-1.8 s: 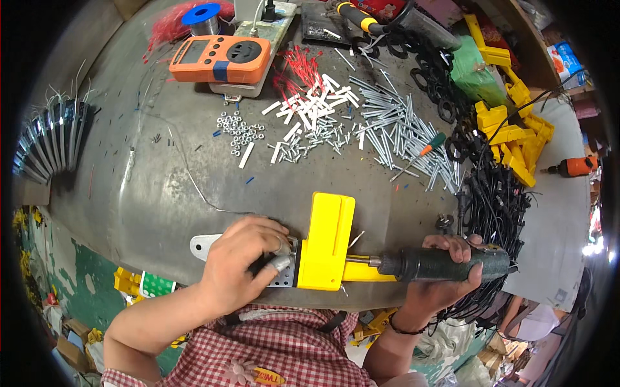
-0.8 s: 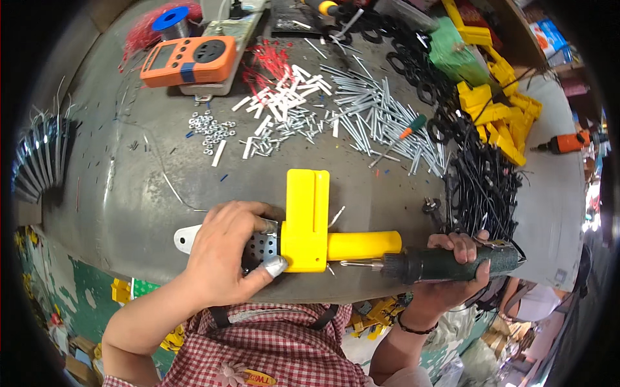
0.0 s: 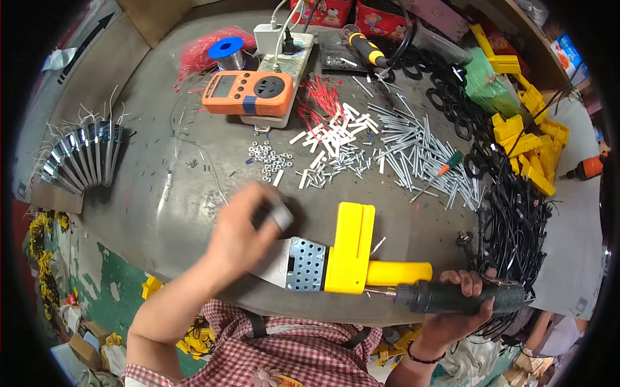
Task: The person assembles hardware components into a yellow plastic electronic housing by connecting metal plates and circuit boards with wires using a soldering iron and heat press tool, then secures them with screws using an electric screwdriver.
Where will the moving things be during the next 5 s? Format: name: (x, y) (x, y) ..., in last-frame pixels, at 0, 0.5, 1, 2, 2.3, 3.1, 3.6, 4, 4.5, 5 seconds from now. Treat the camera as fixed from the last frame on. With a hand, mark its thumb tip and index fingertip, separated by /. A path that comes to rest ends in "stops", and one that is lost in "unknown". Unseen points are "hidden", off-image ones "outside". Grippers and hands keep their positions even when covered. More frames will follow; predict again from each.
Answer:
yellow plastic housing with metal plate: (348, 267) (348, 267) (343, 266) (339, 266) (340, 263) (339, 261) (329, 262) (313, 262) (299, 240) (312, 272)
dark green electric screwdriver: (457, 297) (454, 297) (449, 294) (450, 294) (449, 290) (459, 298) (444, 288) (444, 285) (543, 218) (535, 220)
left hand: (280, 219)/(275, 204) (277, 274)/(269, 268) (291, 292)/(284, 288) (287, 290)/(285, 287) (294, 289)/(300, 270) (285, 284)/(300, 276) (288, 281)/(287, 271) (287, 280)/(284, 269) (258, 256)/(263, 233) (265, 266)/(272, 235)
right hand: (491, 301)/(496, 269) (492, 295)/(493, 264) (486, 293)/(485, 266) (486, 292)/(486, 268) (486, 288)/(484, 263) (484, 297)/(478, 276) (460, 287)/(454, 263) (461, 288)/(457, 262) (528, 237)/(547, 232) (503, 208)/(507, 210)

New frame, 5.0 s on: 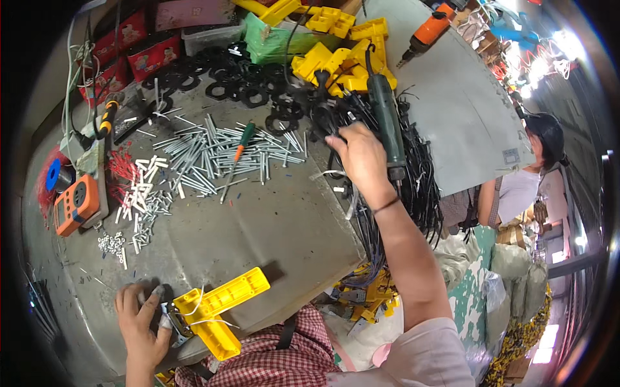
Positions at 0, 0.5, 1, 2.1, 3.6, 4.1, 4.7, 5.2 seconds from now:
black power cord: (347, 155) (401, 138) (291, 184) (271, 193) (282, 199) (276, 198) (272, 194) (229, 200)
white insulating sleeve: hidden hidden hidden (158, 279) (210, 307) (191, 287) hidden hidden
left hand: (162, 325)/(151, 299) (373, 319)/(367, 260) (134, 266)/(120, 255) (164, 285)/(157, 272) (166, 289)/(154, 278) (181, 294)/(176, 284) (177, 338)/(173, 335) (122, 298)/(118, 288)
right hand: (333, 139)/(343, 137) (391, 82)/(374, 68) (206, 261)/(197, 247) (193, 273)/(195, 270) (204, 290)/(205, 285) (200, 276)/(191, 257) (198, 330)/(202, 319) (258, 363)/(246, 362)

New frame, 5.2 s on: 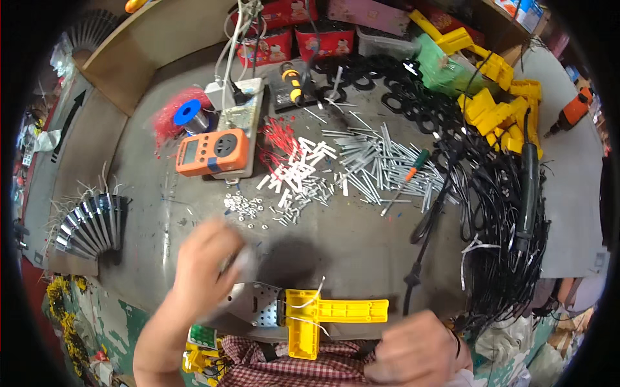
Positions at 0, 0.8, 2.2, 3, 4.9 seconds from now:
black power cord: (428, 227) (521, 244) (449, 213) (439, 224) (411, 235)
small component with red leads: hidden (282, 246) (359, 289) (283, 287) hidden
left hand: (238, 261)/(239, 249) (260, 251)/(257, 246) (346, 313)/(347, 268) (286, 289)/(286, 283) (314, 307)/(308, 280)
right hand: (374, 384)/(365, 380) outside (384, 281)/(385, 270) (326, 285)/(327, 272) (328, 289)/(328, 285)

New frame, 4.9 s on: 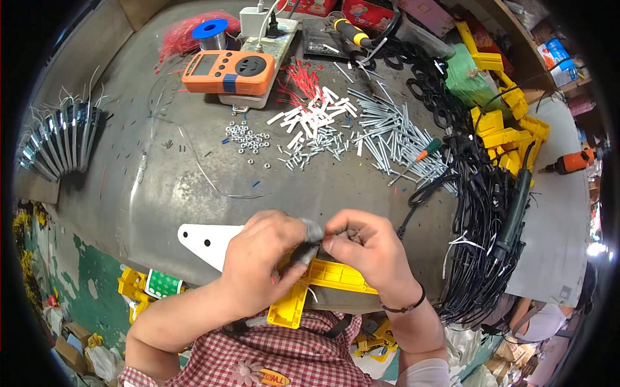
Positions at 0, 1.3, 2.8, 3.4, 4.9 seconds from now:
black power cord: (418, 198) (419, 182) (421, 193) stops
small component with red leads: hidden (285, 228) (267, 215) hidden (255, 196)
left hand: (304, 262)/(310, 226) (300, 232)/(284, 181) (297, 269)/(302, 258) (296, 258)/(299, 242) (297, 246)/(313, 223)
right hand: (324, 242)/(324, 238) (321, 227)/(324, 206) (320, 271)/(326, 261) (303, 197)/(305, 185) (328, 258)/(331, 244)

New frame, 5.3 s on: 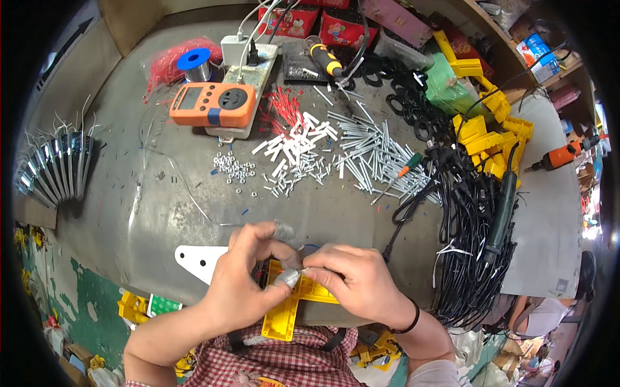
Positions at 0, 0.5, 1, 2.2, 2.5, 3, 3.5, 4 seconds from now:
black power cord: (407, 208) (405, 205) (400, 211) (402, 209) (404, 208) (400, 207) (394, 209) (392, 231)
strand of solder wire: (188, 192) (188, 192) (188, 192) (188, 192) (188, 192) (188, 192) (173, 173) (209, 198)
small component with red leads: (247, 226) (249, 228) (271, 271) (277, 267) (282, 270) (287, 273) (292, 276) (292, 276)
left hand: (286, 283)/(274, 235) (286, 282)/(296, 270) (254, 252)/(242, 212) (287, 280)/(290, 263) (289, 280)/(288, 265) (290, 284)/(286, 268) (208, 229)/(221, 213) (259, 264)/(267, 249)
right hand: (309, 274)/(310, 262) (307, 277)/(303, 268) (323, 287)/(312, 272) (316, 269)/(309, 259) (313, 272)/(314, 259) (316, 277)/(314, 262) (320, 276)/(323, 268) (313, 75)/(346, 36)

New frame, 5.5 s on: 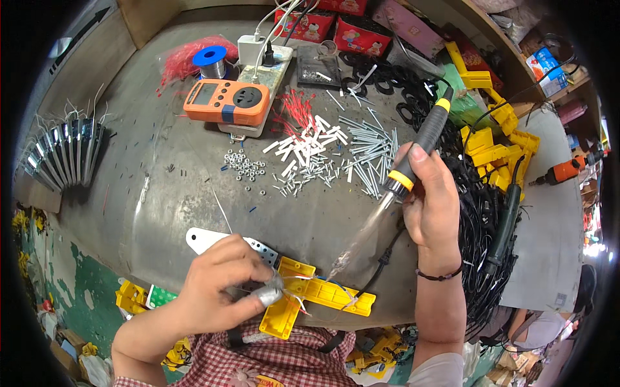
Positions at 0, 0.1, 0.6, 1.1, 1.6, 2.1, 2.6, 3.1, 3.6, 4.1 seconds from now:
yellow plastic housing with metal plate: (293, 283) (293, 283) (293, 283) (293, 283) (293, 283) (263, 272) (279, 276) stops
black power cord: (398, 232) (398, 232) (398, 232) (398, 232) (398, 232) (398, 232) (429, 221) (409, 220) (401, 221) (401, 221)
yellow and black soldering iron: (403, 177) (400, 188) (367, 217) (368, 217) (427, 122) (332, 70) stops
strand of solder wire: (224, 213) (220, 219) (224, 222) (230, 222) (189, 213) (157, 204) stops
white insulating sleeve: (351, 303) (351, 303) (351, 303) (351, 303) (351, 303) (351, 303) (342, 296) (334, 289) (325, 281) (313, 276)
left hand: (267, 297)/(269, 281) (266, 309)/(270, 294) (269, 312)/(276, 296) (273, 316)/(281, 297) (243, 263)/(240, 230) (229, 296)/(237, 237) (304, 289)/(311, 262) (275, 268)/(277, 251) (269, 266)/(269, 248) (280, 294)/(275, 281)
right hand: (417, 148)/(399, 157) (413, 159)/(394, 167) (375, 186)/(362, 191) (369, 186)/(358, 190) (423, 123)/(422, 114) (324, 179)/(326, 163) (362, 292)/(349, 274) (303, 266)/(302, 255) (316, 282)/(315, 272) (311, 279)/(314, 272)

